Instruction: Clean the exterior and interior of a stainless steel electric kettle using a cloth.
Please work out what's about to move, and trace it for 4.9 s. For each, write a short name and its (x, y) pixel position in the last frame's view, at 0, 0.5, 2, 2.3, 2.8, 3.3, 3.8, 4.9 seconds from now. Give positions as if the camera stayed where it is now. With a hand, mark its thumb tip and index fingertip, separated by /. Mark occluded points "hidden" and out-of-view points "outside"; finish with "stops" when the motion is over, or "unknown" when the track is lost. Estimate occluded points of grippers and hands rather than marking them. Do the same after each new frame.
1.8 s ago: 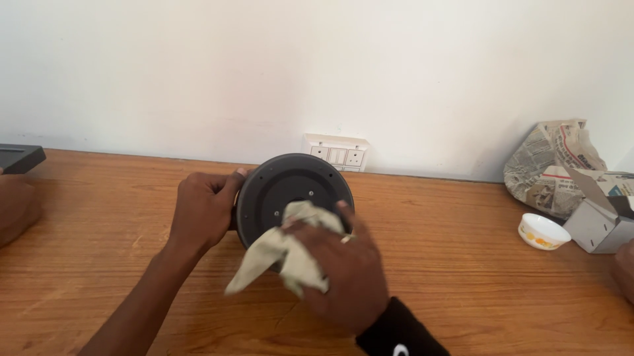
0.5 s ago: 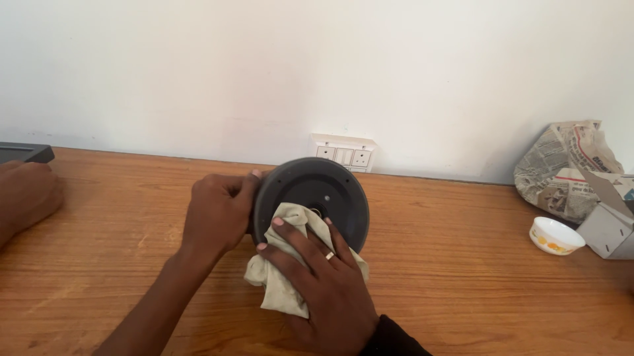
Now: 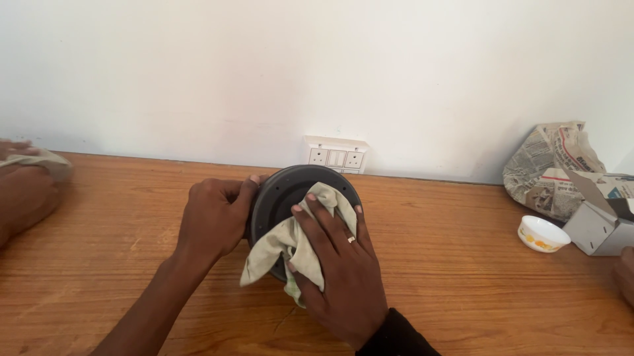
stainless steel electric kettle: (302, 220) (306, 228) (310, 229) (309, 230) (310, 232) (309, 229) (307, 244) (306, 232)
light green checked cloth: (297, 242) (297, 245) (287, 258) (309, 254) (303, 264) (309, 257) (352, 242) (355, 241)
left hand: (256, 176)/(256, 210) (265, 180)/(258, 217) (264, 181)/(263, 212) (264, 181)/(261, 215) (268, 181)/(258, 218) (265, 178)/(255, 218) (276, 193)/(267, 214) (261, 180)/(250, 160)
right hand: (291, 264)/(298, 209) (308, 264)/(301, 211) (299, 282)/(288, 233) (314, 266)/(307, 233) (309, 271)/(295, 251) (313, 270)/(299, 244) (349, 222)/(349, 192) (352, 236)/(341, 199)

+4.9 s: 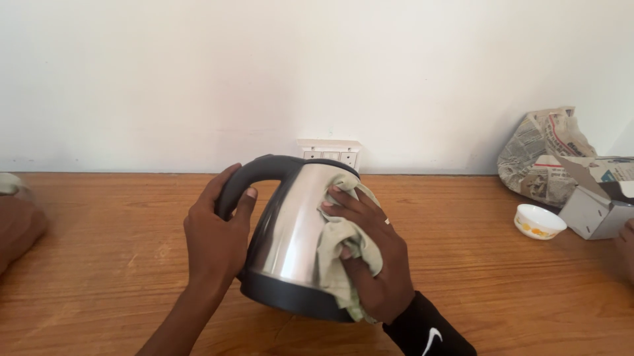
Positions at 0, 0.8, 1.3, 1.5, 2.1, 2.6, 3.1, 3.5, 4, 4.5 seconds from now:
stainless steel electric kettle: (299, 240) (304, 237) (301, 235) (321, 236) (297, 241) (276, 228) (291, 225) (286, 225) (278, 225) (274, 218)
light green checked cloth: (347, 247) (368, 232) (342, 236) (347, 241) (286, 309) (310, 273) (329, 253) (304, 274) (302, 259) (297, 254)
left hand: (251, 192)/(239, 172) (264, 202)/(237, 167) (255, 191)/(245, 198) (260, 194)/(270, 201) (238, 184)/(279, 197) (243, 189)/(254, 168) (268, 207)/(274, 186) (300, 229)/(292, 199) (300, 219)/(286, 193) (244, 191)/(251, 173)
right hand: (344, 243)/(331, 206) (368, 214)/(370, 176) (343, 226)/(335, 188) (327, 245)/(332, 214) (253, 350)/(253, 335) (301, 284)/(308, 234) (325, 246)/(329, 195) (293, 288)/(295, 225) (298, 272)/(308, 212) (286, 273)/(320, 200)

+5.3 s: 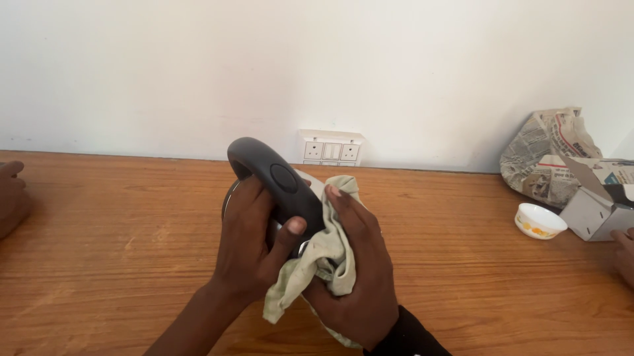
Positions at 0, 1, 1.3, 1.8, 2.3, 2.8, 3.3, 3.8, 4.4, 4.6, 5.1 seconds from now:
stainless steel electric kettle: (282, 213) (285, 223) (296, 229) (289, 226) (289, 223) (281, 217) (254, 201) (260, 200) (274, 204) (279, 211) (279, 210)
light green checked cloth: (322, 255) (350, 246) (364, 258) (355, 250) (346, 240) (346, 236) (325, 247) (307, 247) (300, 252) (328, 242) (319, 260)
left hand: (302, 217)/(300, 186) (307, 219)/(300, 196) (299, 217)/(300, 191) (305, 222)/(302, 199) (289, 206)/(292, 188) (264, 190)/(278, 176) (209, 165)/(231, 156) (223, 165)/(238, 167) (259, 182)/(263, 179) (281, 196)/(280, 186) (287, 206)/(293, 196)
right hand: (294, 272)/(335, 193) (354, 222)/(354, 182) (358, 209)/(349, 186) (359, 233)/(347, 212) (353, 240)/(323, 209) (360, 246)/(326, 200) (329, 258)/(305, 210) (293, 269)/(283, 226) (285, 272)/(275, 233) (323, 228)/(319, 197) (312, 264)/(296, 226)

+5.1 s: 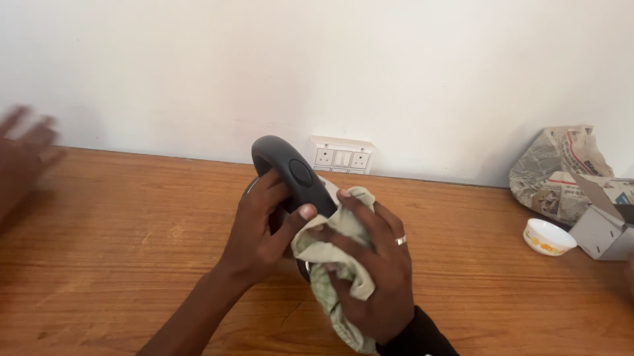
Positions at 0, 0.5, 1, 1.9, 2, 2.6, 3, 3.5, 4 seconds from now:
stainless steel electric kettle: (302, 210) (301, 224) (301, 227) (301, 221) (302, 220) (295, 213) (304, 218) (301, 213) (299, 213)
light green checked cloth: (339, 259) (348, 255) (355, 273) (368, 258) (361, 259) (354, 262) (363, 258) (357, 263) (341, 279)
left hand: (311, 206)/(314, 197) (302, 195)/(313, 199) (271, 176)/(300, 181) (267, 174)/(295, 176) (269, 172)/(294, 174) (254, 167)/(284, 169) (269, 172)/(295, 173) (259, 172)/(284, 172) (254, 171)/(282, 171)
right hand: (331, 263)/(319, 226) (347, 234)/(350, 194) (352, 224)/(343, 193) (372, 232)/(364, 187) (355, 238)/(361, 187) (345, 252)/(337, 217) (351, 237)/(366, 225) (340, 244)/(359, 232) (329, 273)/(338, 253)

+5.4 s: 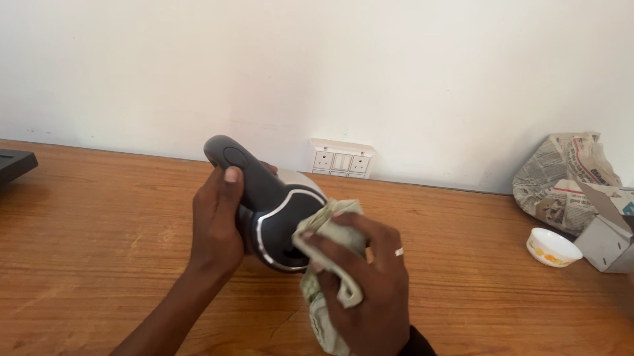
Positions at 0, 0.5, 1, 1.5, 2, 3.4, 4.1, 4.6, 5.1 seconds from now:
stainless steel electric kettle: (279, 218) (288, 214) (284, 217) (276, 208) stops
light green checked cloth: (330, 257) (331, 266) (368, 251) (306, 253) (372, 259) (374, 260) (344, 296) (343, 307) (340, 252)
left hand: (230, 167)/(267, 172) (239, 168)/(273, 170) (228, 165)/(269, 173) (222, 160)/(262, 167) (214, 155)/(262, 164) (217, 160)/(254, 165) (226, 165)/(260, 168) stops
right hand: (319, 263)/(308, 234) (316, 260)/(315, 242) (393, 227)/(380, 213) (311, 259)/(301, 242) (421, 219)/(400, 218) (397, 231)/(398, 219) (350, 231)/(351, 231) (338, 259)/(334, 240) (343, 244)/(350, 223)

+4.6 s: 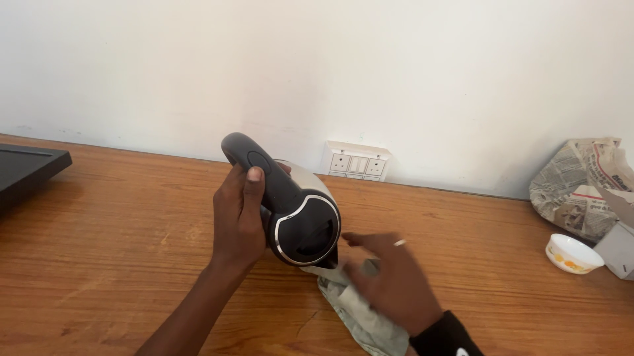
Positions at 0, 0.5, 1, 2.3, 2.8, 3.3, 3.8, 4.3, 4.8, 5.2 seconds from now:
stainless steel electric kettle: (295, 212) (295, 212) (298, 212) (285, 211) (275, 208) (279, 208) (252, 199) (265, 210) (287, 231) (290, 239)
light green checked cloth: (359, 309) (358, 254) (316, 297) (317, 283) (339, 281) (336, 272) (337, 282) (351, 265) (339, 246) (333, 242)
left hand: (252, 167)/(282, 173) (253, 165)/(283, 171) (260, 165)/(287, 172) (256, 151)/(279, 170) (236, 145)/(266, 165) (244, 148)/(271, 169) (194, 138)/(241, 155) (217, 139)/(259, 163) (235, 154)/(272, 181) (243, 152)/(278, 170)
right hand: (354, 262)/(350, 243) (360, 247)/(367, 227) (316, 295)/(327, 263) (322, 280)/(316, 263) (347, 271)/(344, 262) (344, 261)/(344, 238) (344, 274)/(338, 252) (357, 255)/(359, 235) (347, 285)/(339, 250) (321, 295)/(313, 256)

